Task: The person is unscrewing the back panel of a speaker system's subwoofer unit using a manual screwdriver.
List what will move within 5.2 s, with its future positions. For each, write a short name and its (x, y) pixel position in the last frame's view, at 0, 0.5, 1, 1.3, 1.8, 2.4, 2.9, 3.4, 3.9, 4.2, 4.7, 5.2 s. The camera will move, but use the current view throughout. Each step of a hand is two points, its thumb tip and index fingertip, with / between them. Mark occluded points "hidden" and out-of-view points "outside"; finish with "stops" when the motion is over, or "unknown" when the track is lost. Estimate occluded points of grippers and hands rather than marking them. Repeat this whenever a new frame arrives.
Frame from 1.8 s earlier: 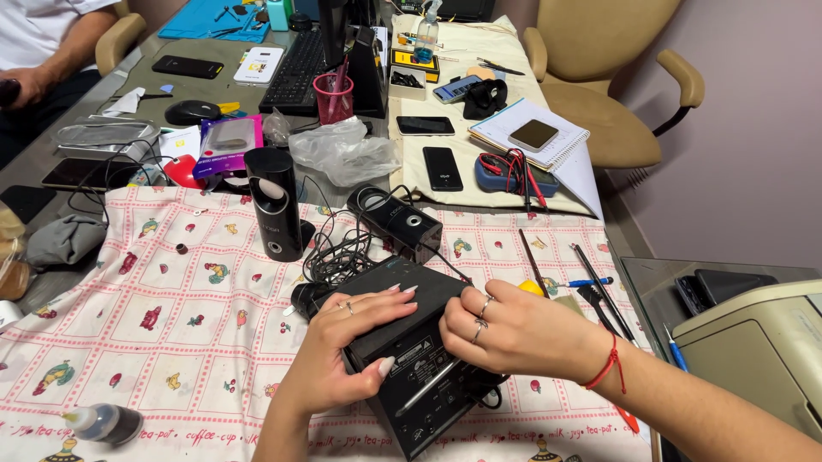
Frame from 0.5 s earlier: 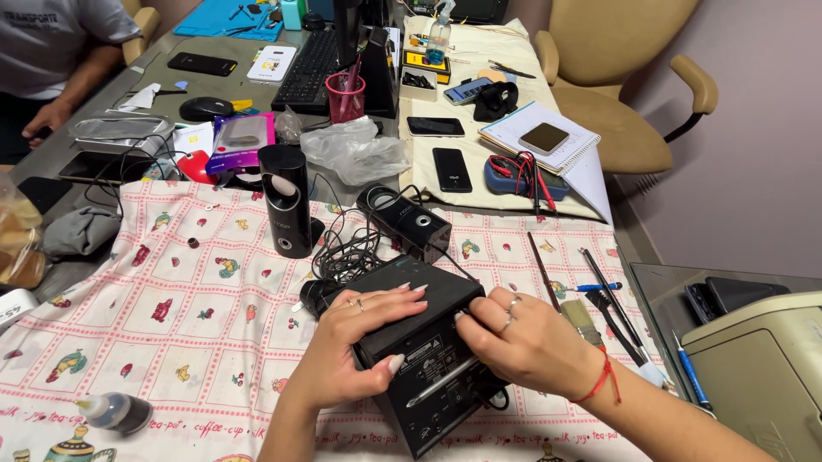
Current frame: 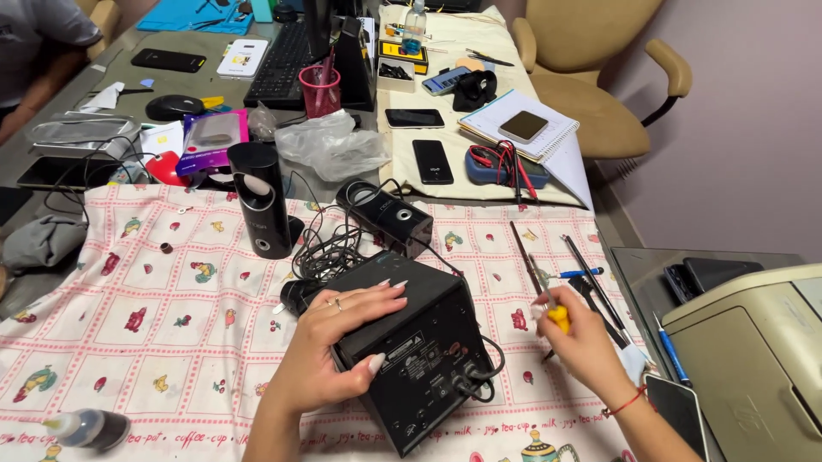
yellow-handled screwdriver: (552, 305) (520, 279) (560, 300) (582, 339) (557, 357) (555, 358) (544, 342) (542, 333) (530, 339) (561, 344) (561, 363) (542, 346)
right hand: (534, 315)/(536, 311) (509, 292)/(511, 288) (557, 328)/(571, 294) (598, 380)/(588, 339) (567, 385)/(574, 361) (566, 388)/(573, 365) (547, 362)/(585, 381) (546, 358)/(544, 301) (569, 353)/(569, 363) (535, 365)/(592, 370) (713, 385)/(671, 389) (670, 366)/(582, 338)

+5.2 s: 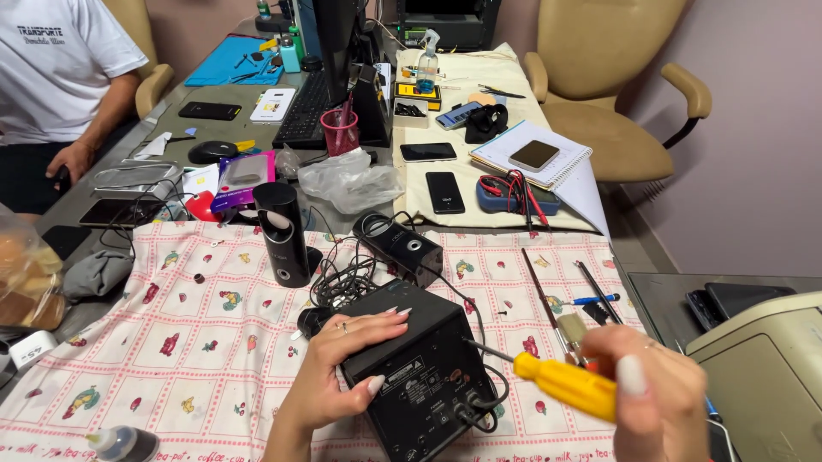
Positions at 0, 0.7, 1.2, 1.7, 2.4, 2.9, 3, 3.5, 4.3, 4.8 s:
yellow-handled screwdriver: (534, 370) (538, 376) (546, 366) (551, 367) (551, 371) (538, 371) (541, 369) (549, 359) (522, 361) (534, 367)
left hand: (381, 380)/(404, 333) (385, 379)/(408, 332) (386, 380)/(408, 330) (386, 379)/(409, 329) (386, 378)/(409, 329) (384, 379)/(408, 329) (384, 380)/(408, 330) (386, 377)/(408, 329) (388, 378)/(408, 328) (471, 368)/(475, 289)
right hand: (647, 388)/(578, 363) (584, 414)/(565, 410) (585, 381)/(563, 363) (572, 400)/(573, 358) (555, 398)/(596, 398) (565, 386)/(557, 364) (562, 379)/(565, 384) (537, 363)/(586, 389) (553, 376)/(541, 344) (536, 368)/(556, 381)

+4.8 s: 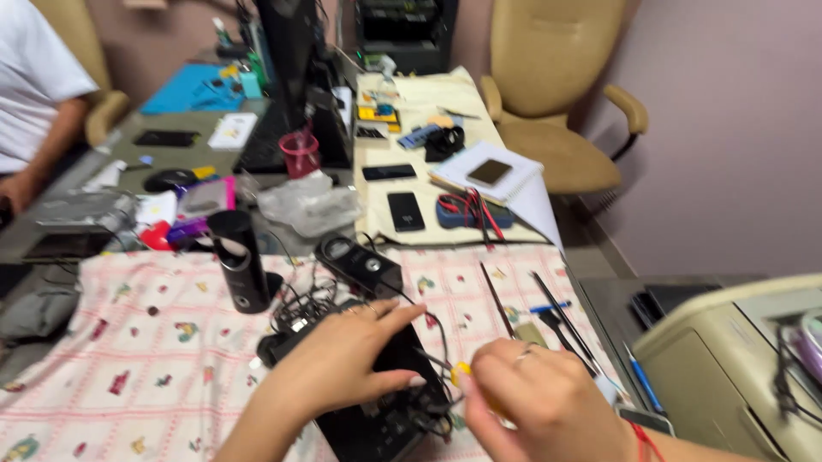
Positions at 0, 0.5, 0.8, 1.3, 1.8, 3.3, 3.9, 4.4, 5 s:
yellow-handled screwdriver: (462, 376) (476, 371) (471, 373) (485, 365) (490, 373) (466, 368) (480, 371) (485, 359) (489, 360)
left hand: (418, 383)/(421, 305) (418, 376)/(404, 316) (417, 374)/(401, 320) (411, 367)/(398, 325) (414, 370)/(398, 325) (411, 370)/(402, 308) (409, 363)/(402, 310) (408, 363)/(403, 318) (410, 364)/(403, 318)
right hand: (464, 376)/(482, 388) (487, 395)/(490, 377) (503, 400)/(479, 379) (495, 369)/(480, 359) (487, 379)/(504, 398) (481, 395)/(495, 381) (501, 408)/(491, 386) (496, 373)/(509, 361) (510, 349)/(514, 367)

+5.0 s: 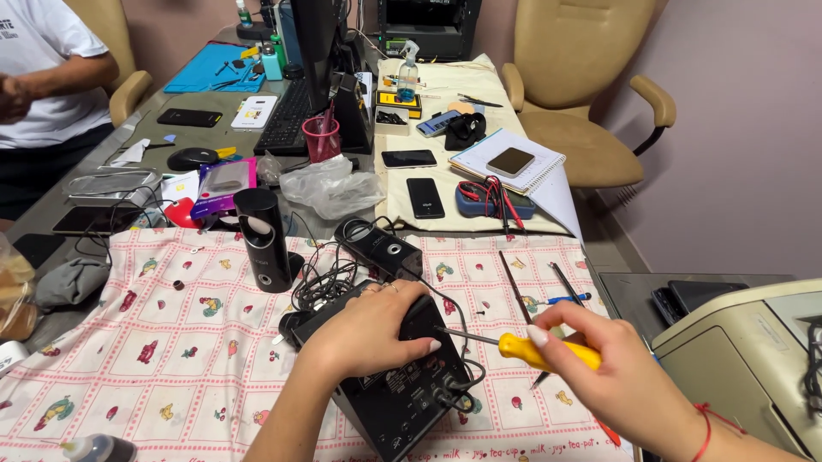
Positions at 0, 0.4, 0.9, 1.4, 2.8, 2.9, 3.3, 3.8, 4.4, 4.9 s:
yellow-handled screwdriver: (514, 345) (503, 346) (497, 349) (510, 340) (436, 342) (447, 341) (520, 309) (512, 318) (537, 404) (532, 403)
left hand: (434, 346)/(426, 302) (431, 348)/(425, 303) (432, 345)/(425, 299) (431, 353)/(425, 298) (428, 381)/(428, 297) (430, 379)/(426, 295) (428, 376)/(425, 295) (439, 314)/(431, 295) (425, 361)/(429, 294) (435, 384)/(433, 291)
right hand: (536, 335)/(539, 353) (528, 375)/(515, 351) (522, 382)/(510, 344) (546, 349)/(528, 322) (448, 356)/(445, 331) (442, 355)/(448, 329) (503, 320)/(509, 329) (494, 321)/(501, 333) (547, 426)/(544, 398) (537, 428)/(535, 397)

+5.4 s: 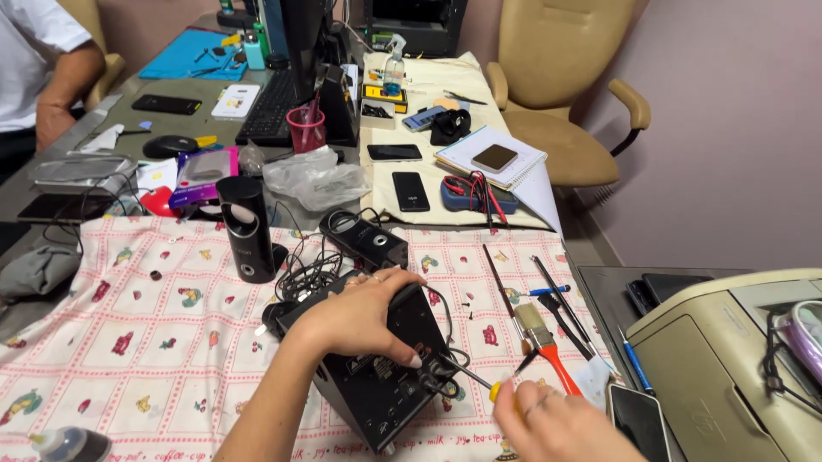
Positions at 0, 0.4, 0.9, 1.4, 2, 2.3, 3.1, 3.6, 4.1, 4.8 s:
yellow-handled screwdriver: (496, 391) (503, 394) (505, 386) (511, 381) (519, 382) (518, 394) (513, 389) (518, 395) (515, 396) (514, 404)
right hand: (534, 412)/(509, 382) (545, 413)/(543, 405) (555, 418)/(545, 387) (583, 412)/(556, 433) (563, 363)/(559, 332) (542, 399)/(544, 366) (520, 428)/(526, 417) (536, 409)/(551, 405) (539, 456)/(551, 449) (549, 437)/(545, 426)

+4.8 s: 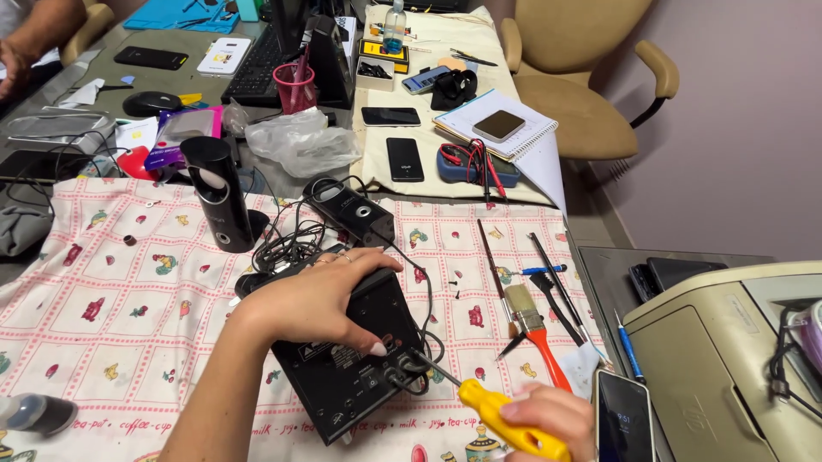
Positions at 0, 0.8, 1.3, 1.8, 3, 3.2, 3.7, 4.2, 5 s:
yellow-handled screwdriver: (478, 397) (483, 395) (488, 398) (510, 366) (463, 335) (475, 311) (538, 312) (532, 384) (473, 434)
left hand: (377, 354)/(399, 273) (374, 353)/(395, 271) (374, 351)/(394, 270) (377, 351)/(396, 271) (379, 354)/(396, 271) (382, 352)/(395, 269) (366, 317)/(343, 221) (338, 312)/(320, 273) (326, 315)/(337, 295)
right hand: (512, 435)/(509, 421) (508, 425)/(521, 398) (517, 436)/(551, 425) (477, 367)/(489, 342) (451, 336)/(455, 333) (472, 317)/(480, 312) (512, 305)/(517, 270) (589, 364)/(574, 371) (472, 454)/(474, 413)

